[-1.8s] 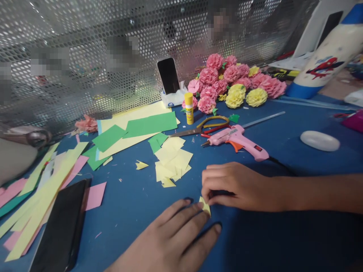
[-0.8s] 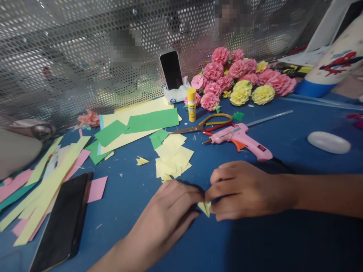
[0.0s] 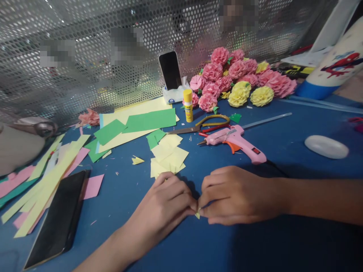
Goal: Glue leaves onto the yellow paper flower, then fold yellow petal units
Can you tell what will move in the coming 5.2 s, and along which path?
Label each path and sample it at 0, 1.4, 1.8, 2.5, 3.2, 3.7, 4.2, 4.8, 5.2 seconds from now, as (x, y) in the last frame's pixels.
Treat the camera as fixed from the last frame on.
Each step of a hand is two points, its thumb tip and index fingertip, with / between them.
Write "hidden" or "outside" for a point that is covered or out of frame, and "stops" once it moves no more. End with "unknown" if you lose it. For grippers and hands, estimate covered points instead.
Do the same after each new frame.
folded yellow paper petal: (198, 213) (194, 207) (194, 205) (194, 207) stops
left hand: (196, 207)/(197, 212) (193, 256)/(197, 223) (195, 249)/(194, 218) (194, 251)/(198, 218) (187, 249)/(196, 222) (188, 241)/(196, 220) (187, 238)/(197, 219) stops
right hand: (209, 222)/(205, 216) (208, 229)/(205, 224) (209, 228)/(202, 221) (199, 205)/(196, 205) (197, 209)/(198, 203) (198, 210)/(197, 208) (195, 207)/(195, 211) (190, 211)/(193, 206) (190, 209)/(194, 205)

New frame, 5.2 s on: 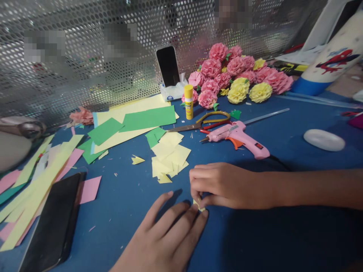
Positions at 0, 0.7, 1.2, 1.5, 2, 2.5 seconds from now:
right hand: (196, 207)/(200, 203) (195, 203)/(201, 202) (196, 203)/(201, 201) (196, 203)/(201, 202) (197, 202)/(201, 202) (199, 197)/(200, 198)

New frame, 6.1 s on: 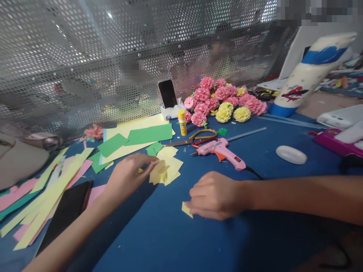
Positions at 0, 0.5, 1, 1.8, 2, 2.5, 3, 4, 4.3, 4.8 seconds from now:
folded yellow paper petal: (187, 209) (180, 193) stops
yellow paper square: hidden (165, 164) (178, 207) (189, 218) (189, 216) (188, 215) (183, 217) (187, 220) (186, 221) (184, 221)
left hand: (158, 163)/(159, 163) (166, 163)/(165, 155) (177, 199)/(175, 196) (174, 236)/(188, 226) (171, 243)/(185, 227) (174, 236)/(185, 227) (178, 252)/(184, 227) (181, 247)/(181, 216) (178, 243)/(178, 220) (180, 219)/(173, 224)
right hand: (191, 211)/(198, 208) (197, 238)/(196, 223) (189, 200)/(192, 196) (196, 226)/(195, 217) (196, 225)/(194, 218) (197, 219)/(194, 217) (195, 228)/(192, 217) (199, 225)/(192, 212) (192, 234)/(196, 212) (186, 214)/(192, 214)

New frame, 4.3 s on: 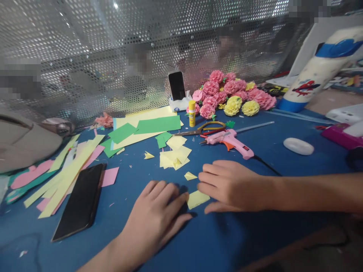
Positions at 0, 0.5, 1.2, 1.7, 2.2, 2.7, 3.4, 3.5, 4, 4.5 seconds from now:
yellow paper square: (197, 199) (195, 199) (204, 202) (202, 199) (201, 199) (199, 200) (197, 200) (194, 199) (197, 203) (199, 206)
left hand: (192, 215)/(190, 197) (191, 197)/(185, 200) (189, 209)/(198, 207) (193, 205)/(201, 208) (195, 204)/(199, 209) (191, 212)/(197, 212) (195, 203)/(191, 200) (189, 197)/(189, 199) (202, 214)/(193, 212) (189, 198)/(187, 204)
right hand: (203, 210)/(206, 192) (197, 192)/(203, 193) (213, 195)/(203, 198) (213, 191)/(202, 195) (214, 195)/(201, 196) (207, 204)/(193, 203) (199, 192)/(207, 195) (201, 194)/(201, 196) (197, 198)/(195, 191) (204, 190)/(206, 197)

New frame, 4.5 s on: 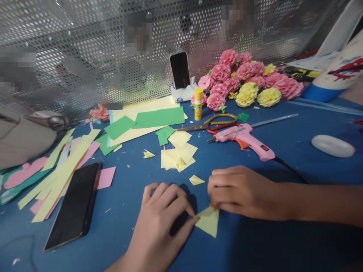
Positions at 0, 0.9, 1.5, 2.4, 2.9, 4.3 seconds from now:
yellow paper square: (208, 221) (208, 221) (206, 222) (209, 223) (196, 214) (202, 216)
left hand: (196, 209)/(193, 217) (201, 224)/(208, 225) (202, 229)/(204, 229) (193, 233)/(206, 225) (195, 215)/(191, 216) (195, 218)/(201, 220)
right hand: (215, 201)/(215, 208) (223, 219)/(215, 219) (224, 232)/(207, 215) (236, 228)/(225, 206) (203, 213)/(211, 213) (224, 213)/(209, 215)

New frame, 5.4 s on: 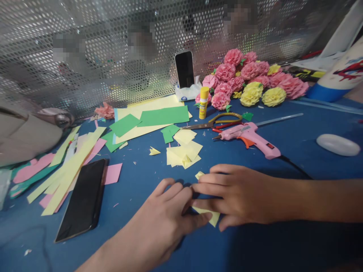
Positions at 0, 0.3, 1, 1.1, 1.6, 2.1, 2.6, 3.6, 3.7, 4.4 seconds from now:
yellow paper square: (209, 215) (211, 211) (209, 200) (208, 200) (210, 207) (215, 207) (213, 209) (215, 208) (214, 208) (221, 208)
left hand: (189, 217)/(213, 214) (196, 217)/(213, 216) (194, 218)/(208, 209) (195, 219)/(207, 209) (202, 235)/(210, 222) (202, 236)/(211, 221) (204, 230)/(215, 220) (205, 233)/(208, 220) (208, 239)/(210, 221) (224, 257)/(227, 225)
right hand: (216, 230)/(198, 204) (241, 219)/(225, 202) (213, 208)/(225, 202) (217, 213)/(223, 202) (216, 205)/(214, 201) (222, 199)/(217, 202) (225, 207)/(220, 209) (230, 232)/(243, 229) (225, 228)/(233, 220) (217, 202)/(214, 206)

